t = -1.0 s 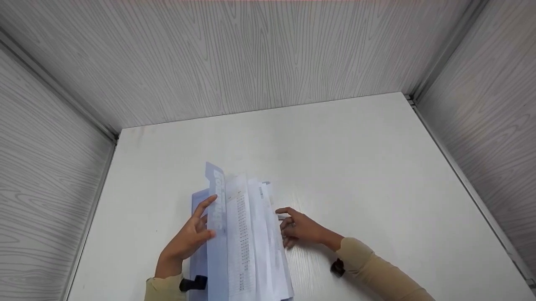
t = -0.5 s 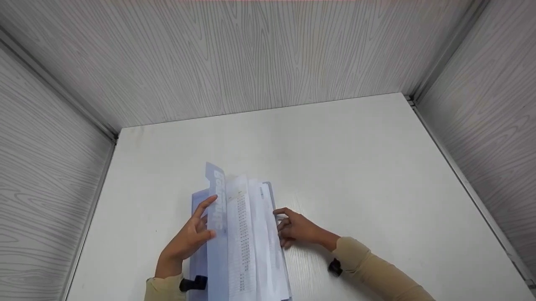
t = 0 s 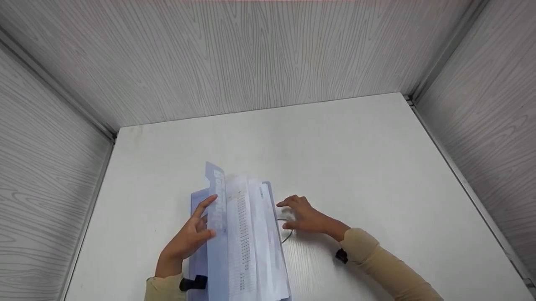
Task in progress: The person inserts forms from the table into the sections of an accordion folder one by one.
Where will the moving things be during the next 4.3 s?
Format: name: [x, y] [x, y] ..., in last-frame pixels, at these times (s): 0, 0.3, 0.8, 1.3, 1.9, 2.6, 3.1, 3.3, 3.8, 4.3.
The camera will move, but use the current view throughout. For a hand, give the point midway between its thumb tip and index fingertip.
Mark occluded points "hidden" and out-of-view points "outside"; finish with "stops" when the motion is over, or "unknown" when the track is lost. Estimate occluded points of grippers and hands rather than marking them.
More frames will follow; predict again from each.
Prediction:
left hand: [215, 210] [217, 210] [230, 209] [244, 211] [259, 214] [268, 217] [262, 223] stops

